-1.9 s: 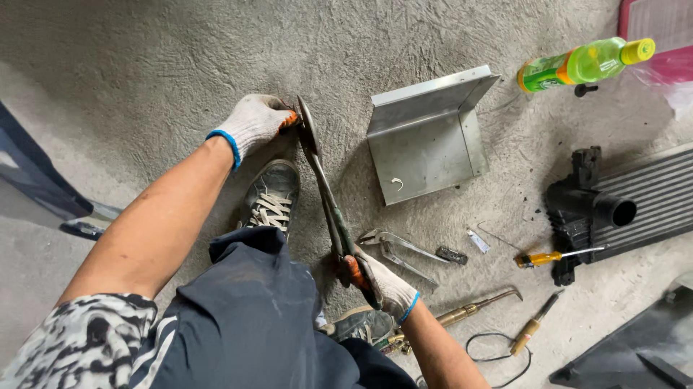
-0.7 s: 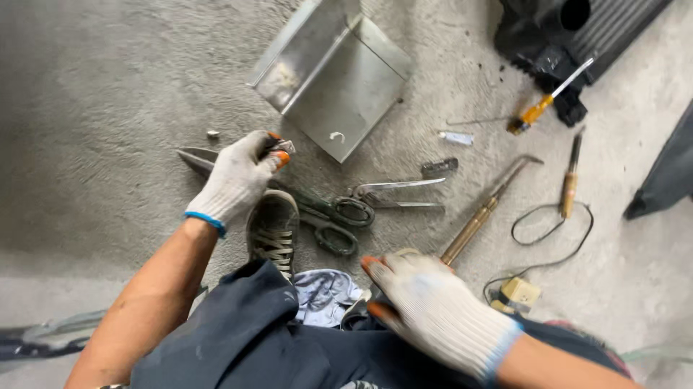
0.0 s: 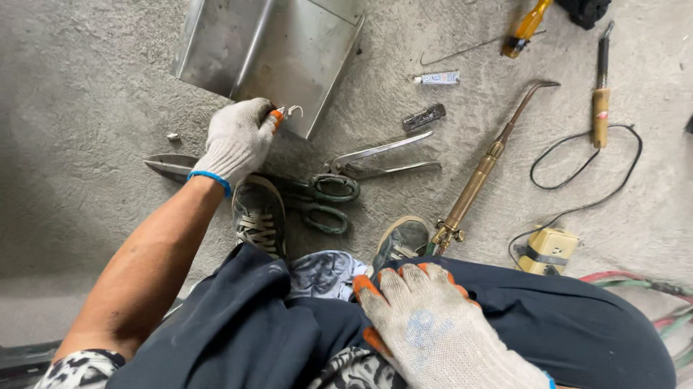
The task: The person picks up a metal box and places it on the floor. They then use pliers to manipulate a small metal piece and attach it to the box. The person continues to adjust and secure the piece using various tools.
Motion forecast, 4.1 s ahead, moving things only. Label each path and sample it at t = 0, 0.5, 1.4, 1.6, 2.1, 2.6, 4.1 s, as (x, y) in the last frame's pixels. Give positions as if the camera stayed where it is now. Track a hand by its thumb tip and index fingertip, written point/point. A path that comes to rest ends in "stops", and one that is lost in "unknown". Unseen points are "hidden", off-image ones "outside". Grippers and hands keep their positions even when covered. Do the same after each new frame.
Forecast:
large tin snips with dark green handles: (265, 186) (265, 186) (245, 174) (243, 187) (261, 182) (262, 185) (219, 174)
small crumpled silver metal tube: (281, 111) (289, 108) (143, 163) (148, 140) (168, 137) hidden (276, 128)
left hand: (280, 114)/(271, 114) (293, 110)/(284, 112) (145, 169)/(142, 162) (150, 158)/(152, 155) (168, 142)/(171, 140) (116, 157)/(120, 153) (267, 139)/(273, 131)
right hand: (371, 331)/(367, 285) (381, 342)/(377, 288) (320, 206)/(296, 173) (285, 252)/(279, 226) (287, 215)/(293, 221) (285, 229)/(295, 197) (284, 143)/(281, 142)

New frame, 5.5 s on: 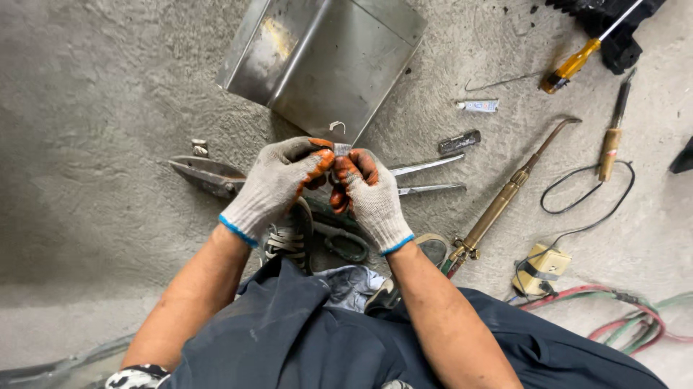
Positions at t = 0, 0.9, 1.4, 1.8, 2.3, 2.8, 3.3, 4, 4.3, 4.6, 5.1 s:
small crumpled silver metal tube: (342, 151) (341, 145) (331, 153) (339, 158) (353, 155) (330, 136) (328, 135) (332, 130) stops
left hand: (325, 156)/(332, 150) (328, 146)/(329, 141) (321, 161)/(321, 150) (332, 167)/(335, 159) (349, 161)/(349, 152) (324, 138)/(322, 138) (323, 144)/(318, 138) (330, 125)/(320, 117) (335, 127)/(325, 121) (337, 122)/(324, 118) (331, 127)/(328, 118)
right hand: (342, 162)/(337, 164) (341, 148)/(336, 158) (332, 162)/(329, 156) (345, 166)/(339, 167) (361, 165)/(357, 163) (331, 167)/(323, 160) (315, 175)/(306, 178) (329, 192)/(319, 189) (329, 196)/(321, 191) (326, 197)/(318, 194) (330, 188)/(327, 175)

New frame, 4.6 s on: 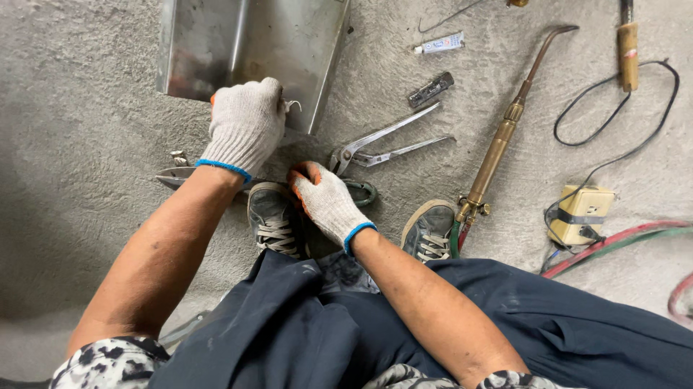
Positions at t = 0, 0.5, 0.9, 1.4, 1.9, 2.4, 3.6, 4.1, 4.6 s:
small crumpled silver metal tube: (286, 106) (281, 106) (284, 114) (282, 119) (279, 126) (282, 121) (277, 121) (269, 116) (283, 116)
left hand: (284, 100)/(271, 98) (277, 105)/(273, 97) (269, 112)/(267, 106) (271, 139)/(273, 135) (280, 141)/(283, 142) (277, 133)/(279, 132) (270, 134)/(275, 128) (266, 137)/(271, 126) (278, 138)/(286, 132)
right hand: (291, 176)/(288, 176) (290, 165)/(291, 155) (285, 134)/(278, 130) (290, 134)/(290, 138) (289, 137)/(291, 143) (290, 140)/(283, 145) (285, 144)/(281, 120) (281, 138)/(280, 130) (291, 134)/(289, 138)

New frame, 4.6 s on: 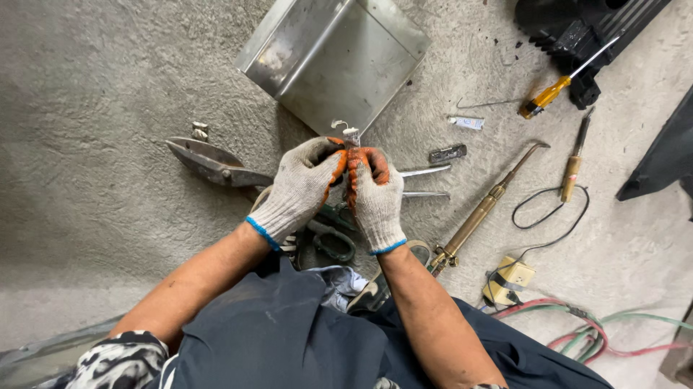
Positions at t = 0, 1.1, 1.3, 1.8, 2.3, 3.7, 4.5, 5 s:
small crumpled silver metal tube: (352, 138) (351, 147) (350, 147) (356, 147) (358, 143) (350, 160) (333, 147) (348, 154)
left hand: (342, 156)/(346, 152) (342, 165)/(344, 152) (345, 165)/(343, 156) (358, 166)/(367, 157) (355, 164)/(356, 143) (340, 166)/(344, 162) (327, 146)/(329, 151) (339, 160)/(343, 154)
right hand: (355, 157)/(348, 158) (354, 164)/(349, 161) (355, 164)/(349, 155) (363, 155)/(357, 160) (363, 154)/(360, 164) (353, 171)/(358, 186) (339, 170)/(334, 161) (349, 166)/(345, 163)

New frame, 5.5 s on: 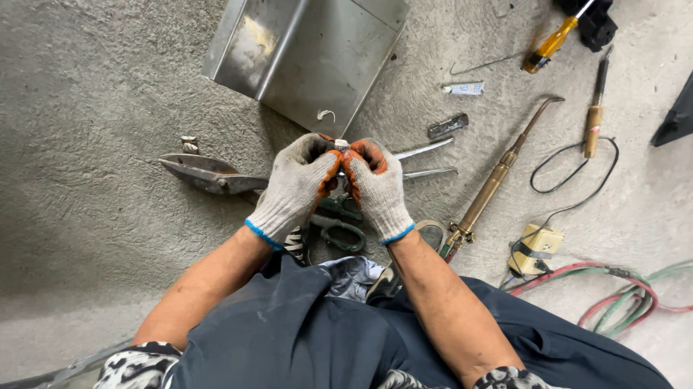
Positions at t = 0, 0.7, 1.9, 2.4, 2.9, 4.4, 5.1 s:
small crumpled silver metal tube: (341, 146) (304, 121) (321, 118) (332, 124) (328, 115) stops
yellow-handled screwdriver: (571, 23) (571, 23) (571, 23) (571, 23) (571, 23) (571, 23) (590, 16)
left hand: (339, 151)/(342, 148) (300, 129)/(301, 123) (324, 120)/(308, 119) (337, 128)/(323, 118) (327, 115)/(321, 106) (326, 124)/(318, 105) (325, 120)/(317, 101)
right hand: (346, 153)/(344, 155) (318, 158)/(308, 154) (322, 188)/(312, 188) (323, 189)/(314, 190) (324, 188)/(314, 188) (599, 116)/(602, 118) (568, 25)/(572, 31)

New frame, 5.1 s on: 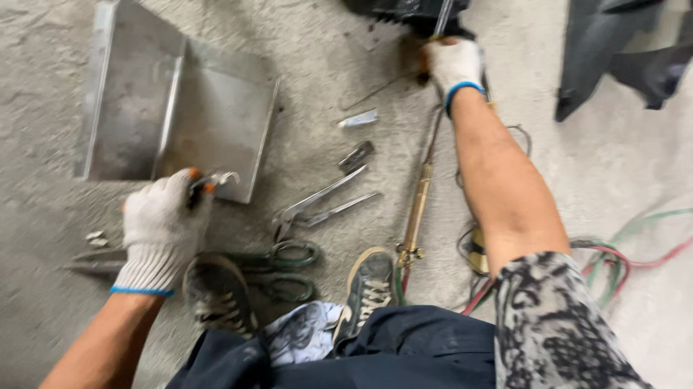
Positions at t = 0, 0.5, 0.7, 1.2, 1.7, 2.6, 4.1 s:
yellow-handled screwdriver: (439, 35) (319, 184) (268, 224) (279, 219) (271, 220) (273, 209) (262, 214)
left hand: (210, 187)/(196, 172) (197, 184)/(190, 176) (202, 185)/(197, 185) (207, 183)/(202, 190) (203, 182)/(202, 190) (194, 185)/(191, 186) (195, 184)/(187, 181)
right hand: (426, 46)/(434, 49) (318, 194)/(319, 189) (268, 238)/(277, 218) (280, 237)/(292, 213) (272, 234)/(283, 212) (277, 211)/(280, 217) (261, 219)/(271, 213)

